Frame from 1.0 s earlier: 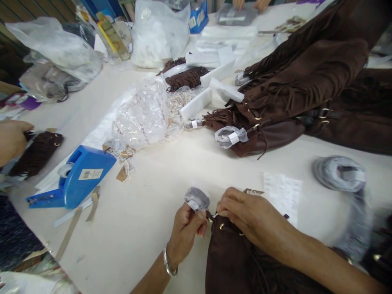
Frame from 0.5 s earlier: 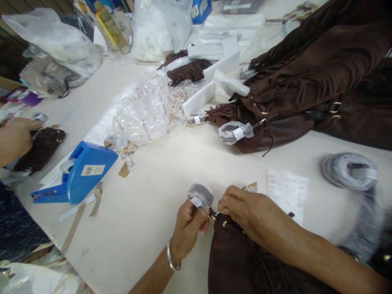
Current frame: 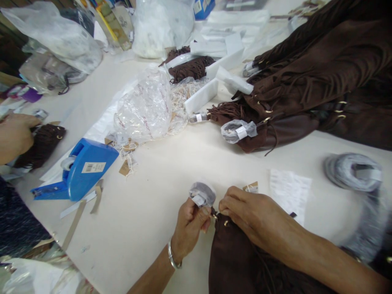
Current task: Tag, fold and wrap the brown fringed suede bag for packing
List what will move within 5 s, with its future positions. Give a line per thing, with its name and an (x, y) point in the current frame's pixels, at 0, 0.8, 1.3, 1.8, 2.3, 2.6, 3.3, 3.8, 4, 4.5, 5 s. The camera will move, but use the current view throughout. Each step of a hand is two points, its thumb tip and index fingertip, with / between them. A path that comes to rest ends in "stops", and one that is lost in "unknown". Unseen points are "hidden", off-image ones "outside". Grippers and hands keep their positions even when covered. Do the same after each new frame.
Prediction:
brown fringed suede bag: (260, 265) (259, 262) (265, 245) (254, 251) (255, 252) (254, 252) (253, 253) (251, 257) stops
small plastic-wrapped rolled strap: (202, 194) (199, 194) (198, 195) (196, 198) (196, 197) (197, 197) (197, 194) (197, 195) (195, 195) stops
left hand: (207, 206)/(208, 209) (204, 205)/(205, 207) (202, 208)/(202, 209) (202, 209)/(201, 214) (203, 209)/(202, 214) (203, 209)/(202, 213) (203, 210)/(203, 206) stops
right hand: (231, 212)/(226, 219) (230, 203)/(224, 210) unknown

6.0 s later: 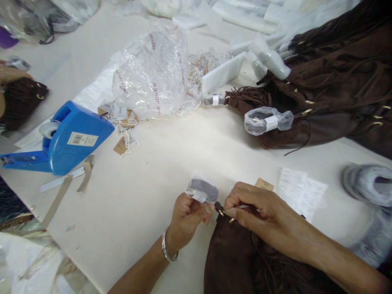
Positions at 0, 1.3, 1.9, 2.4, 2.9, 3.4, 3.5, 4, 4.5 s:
brown fringed suede bag: (260, 263) outside outside outside outside (266, 271) (264, 267) (262, 256) (261, 253)
brown paper hang tag with string: (265, 185) (263, 233) (263, 234) (256, 223) (257, 217) hidden hidden hidden hidden
small plastic-wrapped rolled strap: (203, 189) (211, 179) (211, 179) (211, 179) (211, 179) (211, 174) (206, 176) stops
left hand: (212, 205)/(212, 200) (243, 287)/(236, 287) (252, 290)/outside (244, 264)/(247, 282) (250, 280)/(227, 260) (211, 203)/(221, 197) (210, 201)/(216, 199) (208, 198)/(214, 192) (208, 198)/(214, 193)
right hand: (235, 211)/(231, 216) (271, 273)/(258, 278) (265, 283)/(248, 287) (259, 264)/(247, 269) (251, 260)/(244, 267) (244, 204)/(238, 212) (242, 201)/(235, 209) (235, 200)/(228, 207) (232, 198)/(224, 206)

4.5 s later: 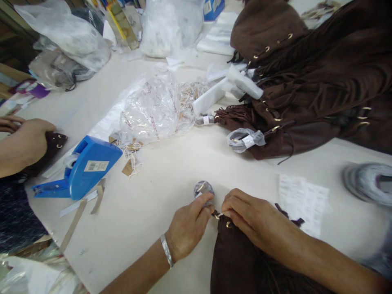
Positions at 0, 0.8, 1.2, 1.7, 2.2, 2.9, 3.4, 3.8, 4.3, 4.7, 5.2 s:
brown fringed suede bag: (262, 265) (260, 279) outside outside outside outside outside outside hidden hidden hidden
brown paper hang tag with string: hidden hidden hidden hidden hidden hidden hidden hidden hidden (249, 215) (248, 200)
small plastic-wrapped rolled strap: (203, 191) (205, 187) (212, 184) stops
left hand: (209, 211)/(214, 207) (205, 210)/(208, 201) (214, 227)/(218, 226) (211, 224)/(212, 231) (210, 221)/(216, 209) (201, 235)/(200, 240) (216, 225)/(214, 209) (215, 217)/(217, 215) (212, 220)/(214, 222) (204, 233)/(213, 233) (225, 232)/(221, 203)
right hand: (229, 210)/(223, 218) (225, 218)/(220, 219) (224, 217)/(219, 219) (222, 222)/(215, 210) (223, 222)/(209, 205) (222, 228)/(209, 215) (221, 214)/(219, 218) (223, 215)/(218, 217) (228, 208)/(226, 213) (259, 237)/(243, 214) (254, 217)/(254, 216)

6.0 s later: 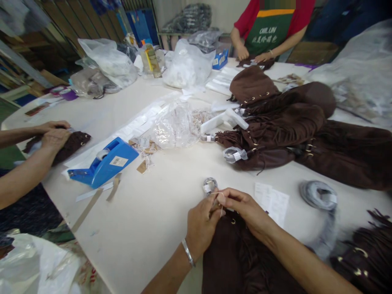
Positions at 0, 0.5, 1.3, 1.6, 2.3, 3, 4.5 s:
brown fringed suede bag: (252, 260) (257, 268) outside outside outside outside (297, 274)
brown paper hang tag with string: (222, 200) (189, 203) (181, 216) stops
small plastic-wrapped rolled strap: (210, 186) (210, 186) (210, 186) (210, 186) (232, 221) (230, 231) (249, 250)
left hand: (221, 209)/(220, 192) (193, 204)/(192, 200) (237, 233)/(242, 217) (237, 240)/(244, 237) (245, 250)/(247, 248) (247, 247)/(250, 236) (245, 247)/(251, 243)
right hand: (220, 200)/(219, 206) (220, 220)/(220, 200) (288, 249)/(282, 240) outside (251, 232)/(245, 222) (252, 242)/(243, 233) (269, 248)/(255, 244)

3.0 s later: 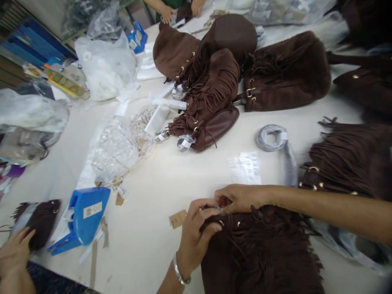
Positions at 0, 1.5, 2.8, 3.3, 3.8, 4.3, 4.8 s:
brown fringed suede bag: (257, 255) (249, 238) (259, 235) (279, 286) (271, 265) (277, 277) (257, 228)
small plastic-wrapped rolled strap: (217, 207) (234, 216) hidden hidden hidden hidden hidden
large plastic-wrapped coiled strap: (272, 137) (272, 137) (272, 137) (272, 137) (266, 141) (241, 202) hidden
left hand: (216, 228)/(216, 215) (215, 228)/(219, 221) (216, 209)/(217, 210) (227, 206)/(232, 200) (260, 230)/(257, 226) (266, 237)/(269, 234) (256, 221)/(255, 221)
right hand: (224, 217)/(218, 210) (233, 217)/(226, 216) (217, 207)/(210, 207) (280, 225)/(264, 213) (273, 139)/(278, 132) (244, 210)/(235, 202) (278, 229)/(250, 219)

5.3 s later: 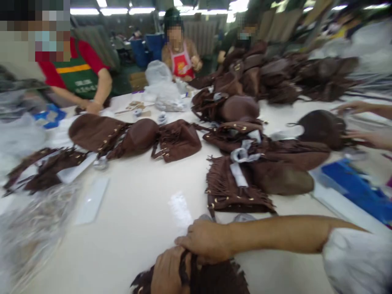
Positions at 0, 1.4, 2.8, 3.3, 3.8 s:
brown fringed suede bag: (199, 279) outside outside (218, 241) (215, 290)
left hand: (186, 258)/(187, 251) outside outside unknown
right hand: (200, 270)/(183, 249) (179, 265)/(183, 249) (184, 272)/(182, 260) (191, 281)/(184, 270) (189, 273)/(185, 264)

